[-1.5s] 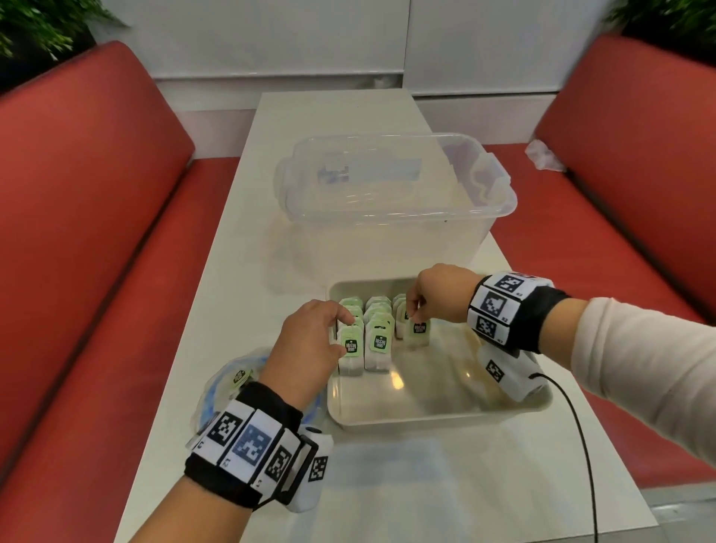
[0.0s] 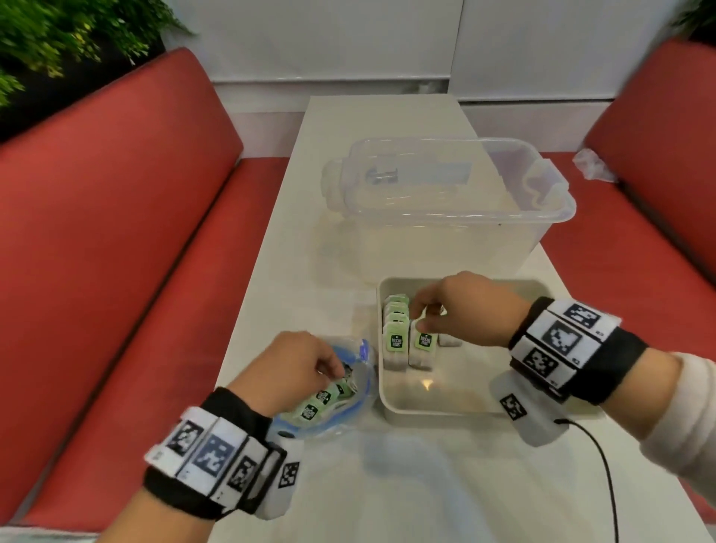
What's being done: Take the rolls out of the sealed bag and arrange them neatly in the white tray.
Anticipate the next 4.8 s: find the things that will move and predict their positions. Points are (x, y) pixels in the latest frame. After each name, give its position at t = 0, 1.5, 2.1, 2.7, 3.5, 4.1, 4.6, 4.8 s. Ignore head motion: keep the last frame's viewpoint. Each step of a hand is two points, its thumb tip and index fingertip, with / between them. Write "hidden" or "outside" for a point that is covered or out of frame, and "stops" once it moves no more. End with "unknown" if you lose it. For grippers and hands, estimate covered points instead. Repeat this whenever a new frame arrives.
bunch of green-labelled white rolls: hidden (324, 317) (393, 316) (426, 308) (406, 315) (405, 314) (419, 312) (416, 312)
green-labelled white roll: hidden hidden hidden (459, 304) (457, 342) (450, 332) (460, 331) (460, 331)
left hand: (322, 373)/(346, 374) (309, 298)/(330, 313) (401, 307)/(410, 300) (441, 304)/(447, 291) (418, 309)/(421, 302) (417, 308)/(421, 300) (426, 302)/(435, 296) (425, 305)/(433, 297)
right hand: (412, 323)/(408, 317) (341, 307)/(336, 294) (414, 301)/(412, 308) (456, 297)/(447, 289) (463, 335)/(457, 330) (462, 316)/(463, 307) (432, 294)/(424, 289) (445, 286)/(442, 286)

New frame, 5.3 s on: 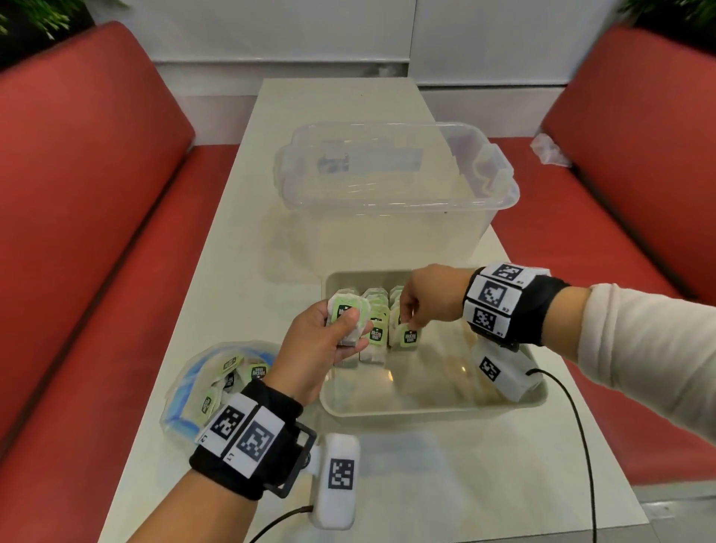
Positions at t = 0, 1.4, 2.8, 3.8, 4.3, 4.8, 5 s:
bunch of green-labelled white rolls: (349, 315) (346, 314) (349, 316) (380, 303) hidden hidden hidden
green-labelled white roll: hidden hidden hidden hidden (468, 292) (442, 297) (437, 295)
left hand: (357, 308)/(364, 301) (352, 305)/(361, 298) (354, 306)/(360, 301) (390, 292)/(388, 286) (373, 279)/(381, 257) (346, 305)/(346, 267) (345, 306)/(345, 268)
right hand: (411, 324)/(404, 322) (415, 358)/(391, 352) (404, 323)/(400, 317) (381, 288)/(390, 284) (452, 281)/(449, 279) (438, 277)/(436, 276) (437, 277)/(434, 275)

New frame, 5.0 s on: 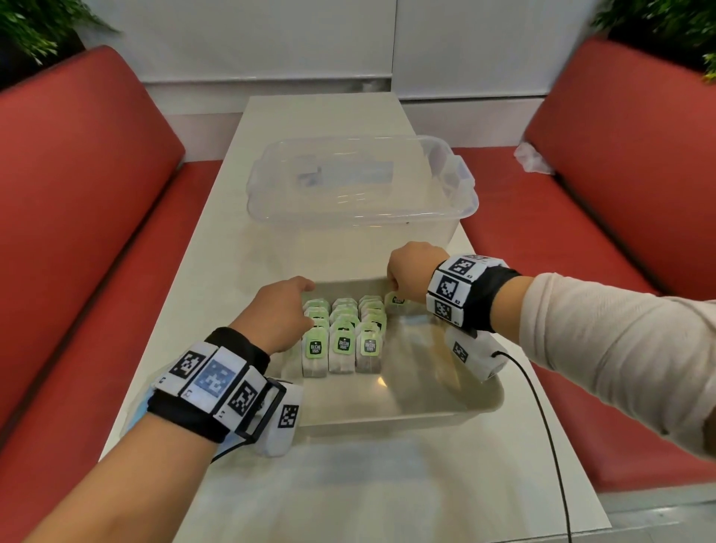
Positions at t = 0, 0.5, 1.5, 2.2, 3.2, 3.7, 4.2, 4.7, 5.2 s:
left hand: (309, 317)/(311, 279) (311, 318)/(311, 280) (288, 328)/(292, 289) (289, 323)/(290, 299) (290, 330)/(289, 296) (293, 332)/(290, 295) (185, 346)/(196, 350) (160, 415)/(205, 372) (168, 398)/(202, 369)
right hand: (403, 285)/(401, 284) (400, 290)/(398, 290) (407, 272)/(401, 268) (402, 281)/(403, 280) (403, 278)/(403, 279) (402, 284)/(406, 276) (299, 290)/(305, 278) (199, 404)/(193, 385) (182, 397)/(193, 390)

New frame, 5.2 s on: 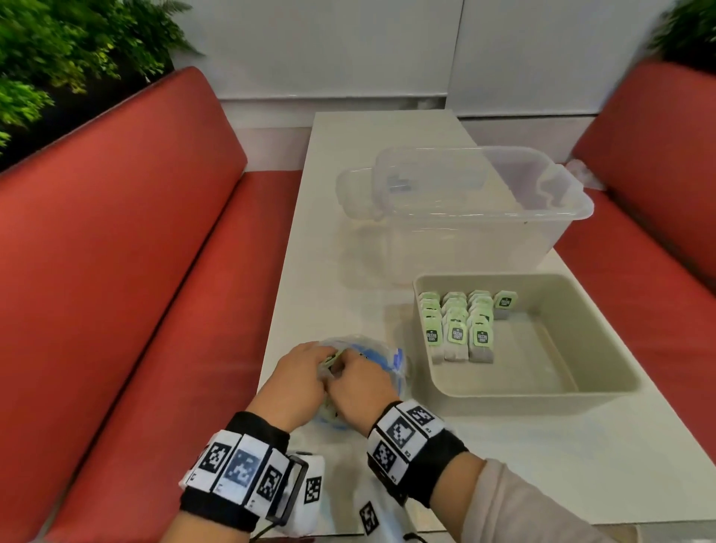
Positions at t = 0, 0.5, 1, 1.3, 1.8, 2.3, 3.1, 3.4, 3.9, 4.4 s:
bunch of green-labelled white rolls: (331, 366) (336, 365) (421, 318) (485, 292) (526, 296) (491, 275) (482, 273) (481, 273) (484, 277) (490, 276)
green-labelled white roll: hidden hidden hidden hidden (549, 282) (537, 302) hidden hidden hidden hidden
left hand: (323, 368)/(346, 345) (314, 350)/(340, 332) (433, 323)/(428, 306) (482, 296)/(485, 281) (525, 298)/(528, 283) (490, 278)/(496, 272) (481, 278)/(487, 270) (481, 280)/(486, 271) (483, 283)/(489, 273) (481, 273)/(493, 272)
right hand: (333, 369)/(334, 365) (345, 343)/(335, 332) (414, 295)/(409, 279) (500, 280)/(495, 268) (549, 276)/(554, 270) (542, 281)/(528, 287) (516, 286)/(516, 290) (515, 289)/(518, 293) (515, 303)/(515, 300) (534, 305)/(537, 299)

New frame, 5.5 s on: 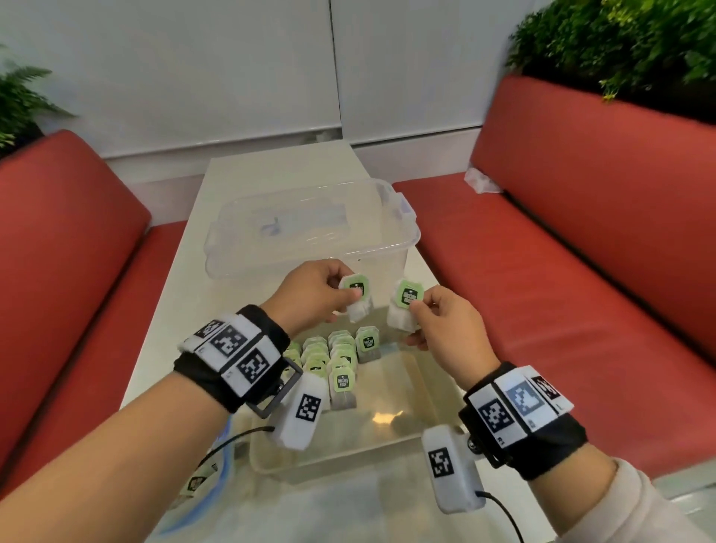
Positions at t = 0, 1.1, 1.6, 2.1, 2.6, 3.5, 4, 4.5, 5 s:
bunch of green-labelled white rolls: (356, 296) (370, 353) (373, 355) (373, 355) (373, 355) (373, 355) hidden hidden hidden
green-labelled white roll: (406, 303) (417, 355) (416, 316) (398, 298) (391, 288) (390, 304) (374, 351) (373, 359) (365, 353)
left hand: (359, 290)/(358, 286) (365, 336)/(365, 332) (411, 337)/(415, 324) (393, 319)/(404, 308) (397, 297)/(405, 294) (395, 302)/(396, 287) (384, 336)/(380, 331) (369, 346)/(370, 344) (358, 324)/(363, 314)
right hand: (415, 302)/(417, 318) (424, 354)/(427, 370) (421, 316)/(417, 327) (413, 321)/(418, 314) (405, 312)/(405, 317) (402, 306)/(403, 321) (414, 378)/(437, 330) stops

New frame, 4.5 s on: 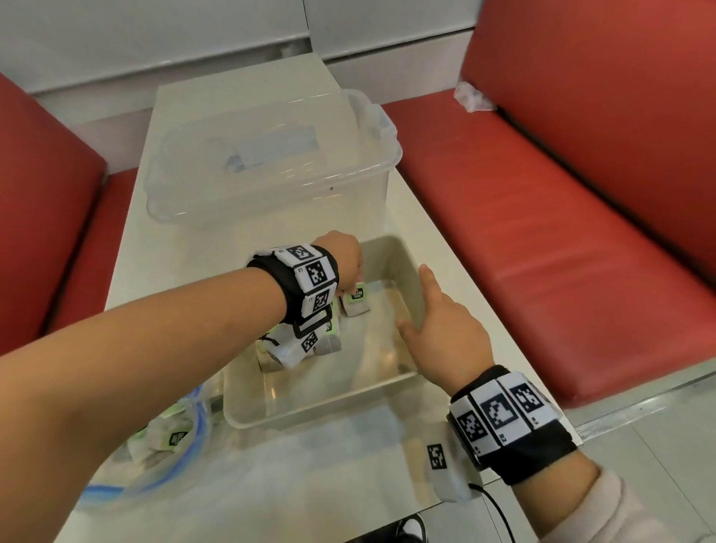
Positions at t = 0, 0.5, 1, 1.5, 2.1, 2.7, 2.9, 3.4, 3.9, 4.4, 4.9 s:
green-labelled white roll: hidden hidden hidden hidden (112, 387) (173, 321) (179, 308) (223, 311) (283, 264) (357, 299) (357, 306)
green-labelled white roll: hidden hidden hidden hidden hidden (200, 307) (253, 287) (256, 309) (315, 265) (410, 270) (411, 274)
left hand: (350, 286)/(352, 283) (335, 263)/(341, 251) (114, 386)/(130, 373) (171, 391)/(180, 386) (89, 361)/(107, 374) (158, 307)/(179, 324) (174, 304)/(185, 305) (223, 302)/(233, 300) (284, 261)/(284, 248) (351, 293)/(355, 287) (350, 293)/(345, 285)
right hand: (401, 316)/(425, 260) (397, 316)/(426, 261) (177, 433)/(158, 427) (174, 485)/(169, 451) (125, 418)/(125, 376) (208, 308)/(202, 296) (261, 278)/(249, 248) (251, 288)/(241, 316) (299, 271)/(298, 286) (424, 264)/(410, 254) (425, 270)/(407, 260)

